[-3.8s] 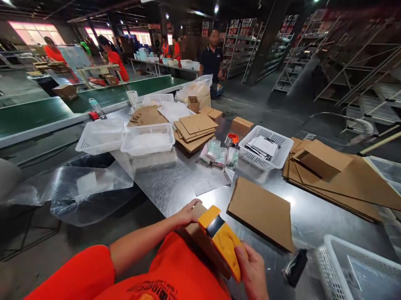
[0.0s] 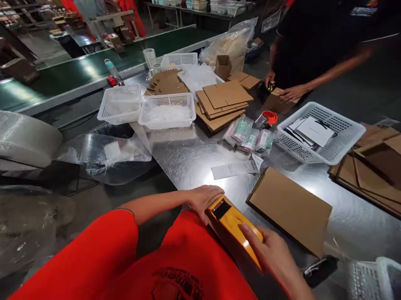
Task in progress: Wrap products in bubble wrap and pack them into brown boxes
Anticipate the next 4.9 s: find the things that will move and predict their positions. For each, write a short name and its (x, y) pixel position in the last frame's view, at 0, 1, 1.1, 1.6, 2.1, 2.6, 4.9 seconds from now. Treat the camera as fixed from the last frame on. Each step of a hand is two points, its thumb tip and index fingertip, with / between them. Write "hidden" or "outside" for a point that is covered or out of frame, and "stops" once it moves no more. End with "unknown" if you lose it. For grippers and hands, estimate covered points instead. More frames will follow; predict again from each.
small brown cardboard box: (219, 229) (205, 200) (206, 199) (211, 218) (262, 254) (223, 218) (260, 237)
yellow tape dispenser: (237, 229) (265, 268) (259, 262) (250, 239) (299, 269) (310, 298) (310, 298)
left hand: (206, 230)/(226, 194) (215, 232)/(237, 208) (216, 233)/(238, 208) (226, 254)/(251, 221) (251, 292)/(305, 250) (214, 209)/(214, 197) outside/(343, 238)
right hand: (244, 226)/(249, 246) (269, 265)/(270, 278) (264, 258)/(264, 271) (261, 233)/(263, 243) (288, 276)/(286, 273) (287, 275)/(274, 261) unknown

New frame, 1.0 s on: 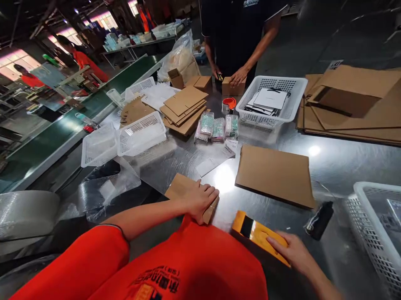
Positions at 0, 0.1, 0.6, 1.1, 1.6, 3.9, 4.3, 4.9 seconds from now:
small brown cardboard box: (190, 198) (191, 197) (196, 212) (234, 223) (215, 207) (201, 206) (212, 207) (225, 211)
yellow tape dispenser: (260, 238) (255, 234) (240, 216) (287, 224) (307, 248) stops
product box with goggles picture: hidden hidden hidden outside outside (285, 262) (229, 206) (221, 202)
left hand: (205, 223)/(219, 193) (206, 223)/(220, 193) (216, 238)/(230, 199) (234, 261)/(260, 202) (199, 202)/(201, 192) (251, 284)/(255, 179) (205, 197)/(205, 176) (202, 189)/(206, 181)
right hand: (261, 232)/(269, 245) (257, 229)/(265, 241) (247, 206)/(254, 215) (280, 235)/(280, 233) (281, 235)/(274, 228) unknown

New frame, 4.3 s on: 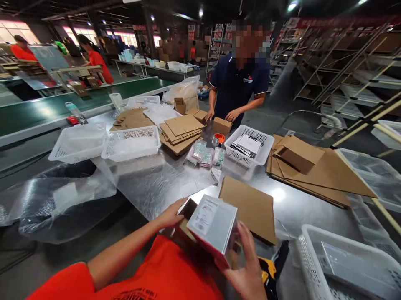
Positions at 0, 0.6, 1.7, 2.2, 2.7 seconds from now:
small brown cardboard box: (191, 229) (204, 234) (199, 228) (196, 239) (205, 235)
product box with goggles picture: (212, 227) (203, 224) (201, 234) (205, 234) (205, 234)
left hand: (186, 217)/(189, 196) (186, 208)/(189, 202) (186, 213)/(190, 206) (180, 214)/(181, 210) (189, 211)/(188, 201)
right hand: (220, 252)/(233, 225) (196, 241)/(196, 216) (199, 244)/(187, 236) outside unknown

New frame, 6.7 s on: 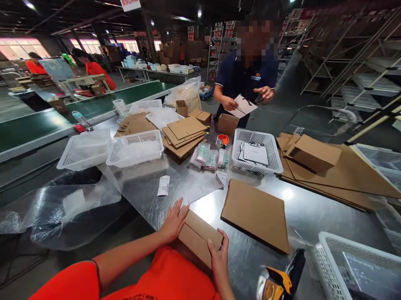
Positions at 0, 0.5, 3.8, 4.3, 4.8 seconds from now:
left hand: (188, 222)/(190, 206) (182, 253)/(199, 230) (191, 248)/(203, 232) (189, 250)/(204, 234) (189, 263)/(201, 240)

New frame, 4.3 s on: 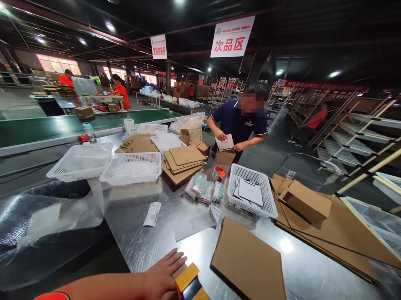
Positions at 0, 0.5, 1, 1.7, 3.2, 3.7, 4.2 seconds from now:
small brown cardboard box: (177, 279) (179, 299) (181, 299) (165, 284) (175, 283) (173, 273) hidden
yellow tape dispenser: hidden hidden outside outside hidden hidden (191, 296)
left hand: outside/(189, 284) outside/(184, 293) outside/(183, 283) (182, 263)/(172, 274) (167, 265)/(168, 271) unknown

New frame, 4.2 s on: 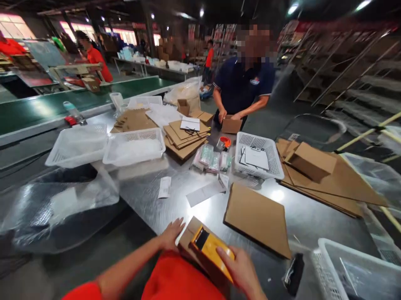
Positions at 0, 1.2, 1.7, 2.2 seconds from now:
yellow tape dispenser: (213, 250) (236, 276) hidden hidden
right hand: (219, 247)/(220, 262) (241, 274)/(243, 291) unknown

